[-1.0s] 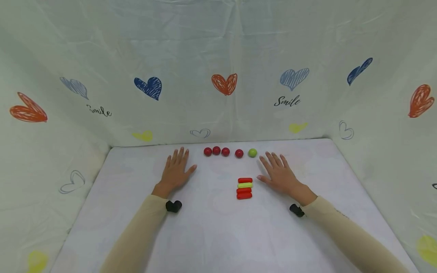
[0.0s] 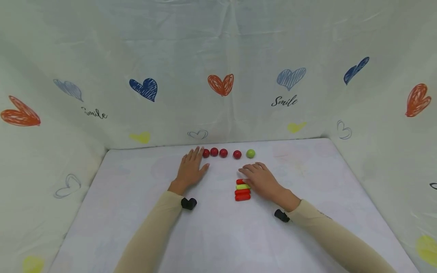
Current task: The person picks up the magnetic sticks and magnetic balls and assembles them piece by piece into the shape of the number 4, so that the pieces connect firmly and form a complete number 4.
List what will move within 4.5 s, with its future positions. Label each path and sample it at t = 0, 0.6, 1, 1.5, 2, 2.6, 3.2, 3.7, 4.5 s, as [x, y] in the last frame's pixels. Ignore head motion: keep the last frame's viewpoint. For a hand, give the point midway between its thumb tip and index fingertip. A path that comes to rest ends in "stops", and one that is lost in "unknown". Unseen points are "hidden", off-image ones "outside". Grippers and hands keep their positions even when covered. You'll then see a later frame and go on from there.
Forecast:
red magnetic ball: [206, 153] [206, 153] [206, 153] [206, 156] [205, 162] [206, 172] [211, 177] stops
red magnetic stick: [242, 181] [242, 181] [241, 181] [242, 180] [242, 179] [237, 176] [229, 177] [225, 178] [225, 178]
left hand: [203, 156] [205, 157] [204, 157] [204, 159] [204, 164] [205, 174] [211, 179] stops
right hand: [240, 178] [239, 182] [239, 183] [239, 182] [239, 182] [235, 179] [226, 179] [222, 180] [227, 175]

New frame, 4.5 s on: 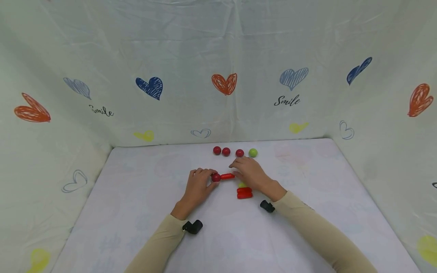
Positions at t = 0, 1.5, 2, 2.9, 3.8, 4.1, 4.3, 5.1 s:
red magnetic ball: [216, 177] [213, 176] [211, 175] [208, 175] [204, 172] stops
red magnetic stick: [227, 176] [225, 175] [223, 173] [219, 176] [211, 180] [209, 181] stops
red magnetic ball: [240, 153] [240, 159] [238, 167] [231, 177] [217, 189] [210, 192] stops
left hand: [215, 180] [213, 179] [211, 178] [207, 177] [201, 174] [204, 172] [205, 172] [208, 187]
right hand: [230, 173] [238, 161] [236, 169] [228, 179] [217, 191] [213, 195] [212, 196] [236, 185]

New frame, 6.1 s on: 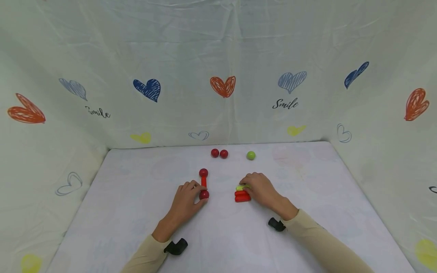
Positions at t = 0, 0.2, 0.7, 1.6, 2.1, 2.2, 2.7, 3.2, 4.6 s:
yellow-green magnetic stick: [242, 187] [242, 187] [241, 188] [225, 191] [220, 193] [219, 193] stops
right hand: [241, 189] [241, 189] [240, 189] [222, 194] [217, 195] stops

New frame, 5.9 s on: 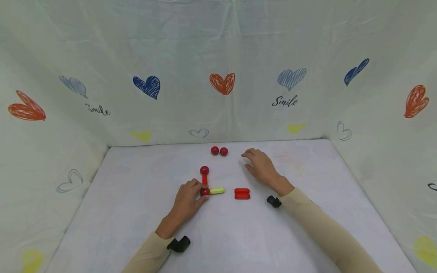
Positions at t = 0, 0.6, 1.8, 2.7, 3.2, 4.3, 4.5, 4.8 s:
yellow-green magnetic ball: hidden [251, 153] [236, 173] [229, 189] stops
right hand: [242, 162] [248, 156] [234, 175] [226, 191] [225, 193] [226, 193] [228, 191] [235, 192]

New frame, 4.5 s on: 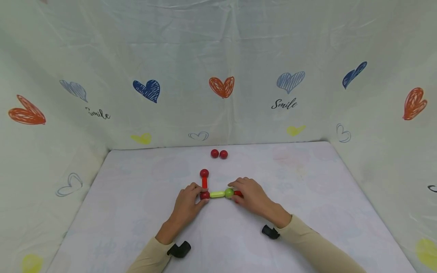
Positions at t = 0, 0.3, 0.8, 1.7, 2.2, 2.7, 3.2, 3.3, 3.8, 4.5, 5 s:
red magnetic stick: [239, 193] [239, 193] [241, 192] [239, 177] [235, 179] [229, 180] stops
left hand: [205, 198] [205, 198] [204, 198] [204, 199] [204, 198] [205, 198] [205, 198] [205, 198] [207, 197] [226, 195] [228, 196]
right hand: [228, 194] [235, 195] [233, 196] [234, 181] [232, 174] [227, 175] [225, 178] [225, 179] [228, 179] [229, 159] [224, 153]

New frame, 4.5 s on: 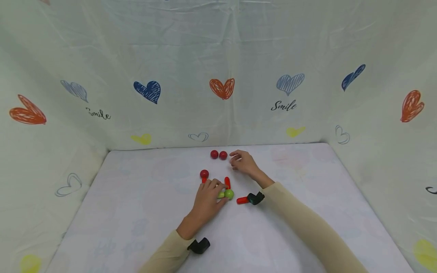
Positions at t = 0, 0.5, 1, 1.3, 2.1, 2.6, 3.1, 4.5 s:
red magnetic ball: [223, 155] [223, 155] [223, 155] [223, 156] [228, 168] [228, 172] stops
right hand: [228, 160] [224, 154] [219, 152] [219, 154] [225, 167] [225, 172] [222, 172] [229, 177]

